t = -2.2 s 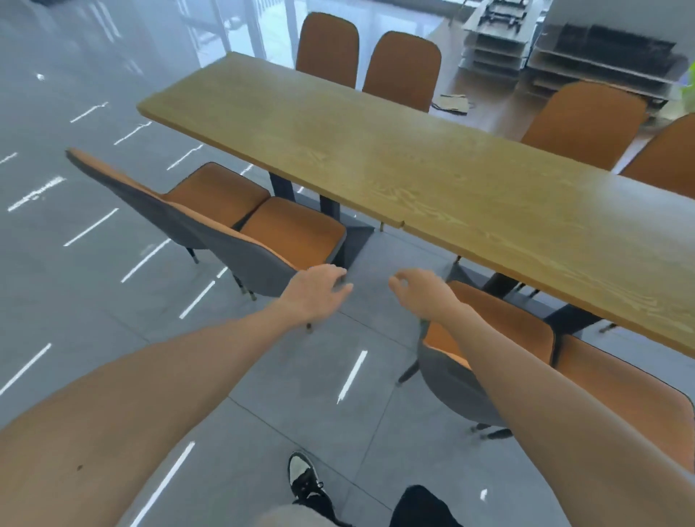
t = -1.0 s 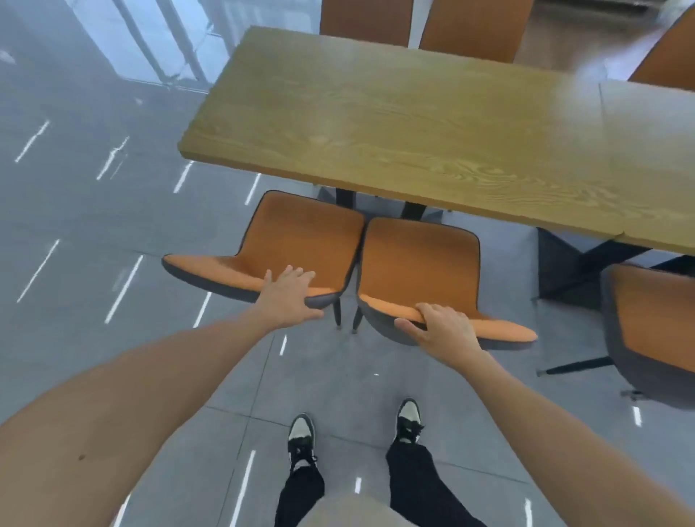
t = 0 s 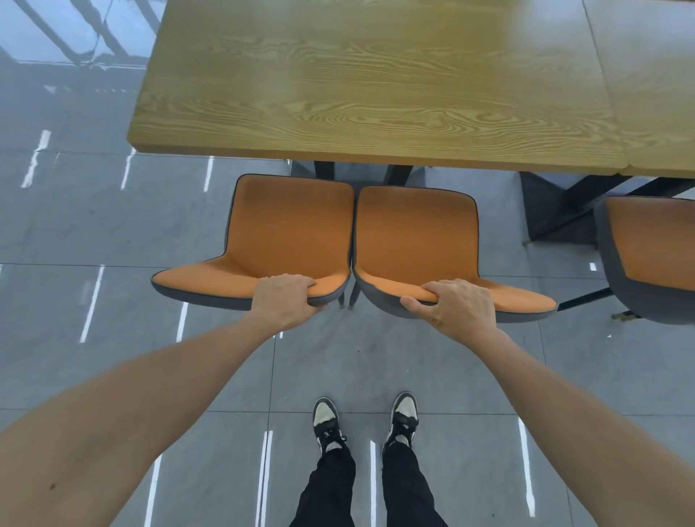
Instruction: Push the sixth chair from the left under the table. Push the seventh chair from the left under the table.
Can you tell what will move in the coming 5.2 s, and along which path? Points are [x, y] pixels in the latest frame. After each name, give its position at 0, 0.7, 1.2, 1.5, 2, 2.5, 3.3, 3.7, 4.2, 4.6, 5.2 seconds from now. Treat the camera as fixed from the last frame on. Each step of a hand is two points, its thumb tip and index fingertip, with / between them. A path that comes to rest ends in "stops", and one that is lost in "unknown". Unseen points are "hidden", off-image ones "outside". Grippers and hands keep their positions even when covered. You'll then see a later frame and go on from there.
left hand: [328, 298]/[315, 289] [332, 299]/[320, 290] [339, 297]/[327, 281] [339, 298]/[329, 281] [342, 281]/[323, 272] [170, 208]/[162, 193] outside outside outside outside outside
right hand: [405, 296]/[423, 295] [418, 292]/[437, 288] [417, 292]/[435, 290] [418, 292]/[435, 290] [395, 283]/[406, 273] [227, 209]/[243, 191] [44, 13]/outside outside outside outside outside

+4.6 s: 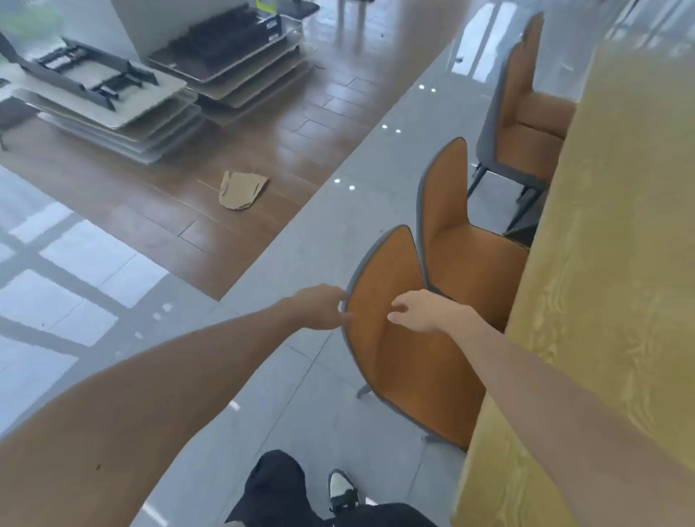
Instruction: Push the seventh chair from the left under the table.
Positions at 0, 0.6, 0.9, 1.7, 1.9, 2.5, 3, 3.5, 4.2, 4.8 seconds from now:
orange chair with grey back: [465, 239] [465, 239] [465, 239] [468, 230] [469, 234] [468, 244] [471, 251] [471, 253] [471, 261] [465, 282]
orange chair with grey back: [410, 348] [410, 348] [410, 348] [419, 304] [421, 298] [423, 287] [429, 277] [429, 255] [434, 236] [448, 201]
left hand: [358, 312]/[346, 294] [399, 189]/[411, 181] [426, 190]/[444, 186] [426, 187]/[431, 195] [429, 192]/[430, 199] [430, 193]/[431, 202] [431, 193]/[434, 203] [442, 193]/[434, 186] [440, 192]/[434, 179] [460, 152]/[457, 150]
right hand: [388, 312]/[394, 299] [424, 217]/[440, 219] [430, 219]/[447, 237] [397, 226]/[405, 242] [401, 223]/[404, 238] [398, 232]/[396, 236] [406, 232]/[403, 237] [424, 226]/[400, 230] [414, 229]/[401, 227] [451, 180]/[438, 190]

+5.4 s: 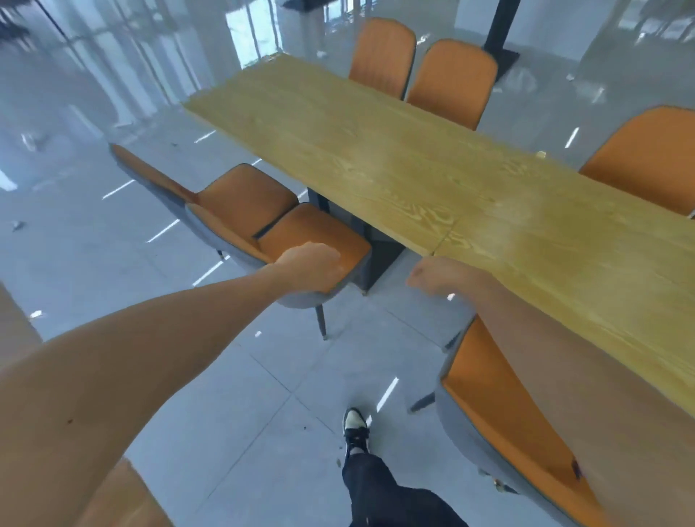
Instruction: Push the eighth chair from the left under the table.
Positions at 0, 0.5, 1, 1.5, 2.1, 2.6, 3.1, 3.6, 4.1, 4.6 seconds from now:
orange chair with grey back: [212, 196] [212, 196] [212, 196] [230, 204] stops
orange chair with grey back: [293, 248] [293, 248] [293, 248] [307, 262] stops
left hand: [339, 268]/[335, 266] [206, 164]/[209, 160] [167, 167]/[176, 169] [157, 194]/[159, 190] [168, 199]/[161, 195] [168, 190]/[150, 190] [170, 189]/[152, 191] stops
right hand: [412, 278]/[425, 288] [262, 183]/[273, 178] [200, 177]/[222, 185] [197, 203]/[192, 221] [198, 207]/[190, 223] [197, 213]/[186, 221] stops

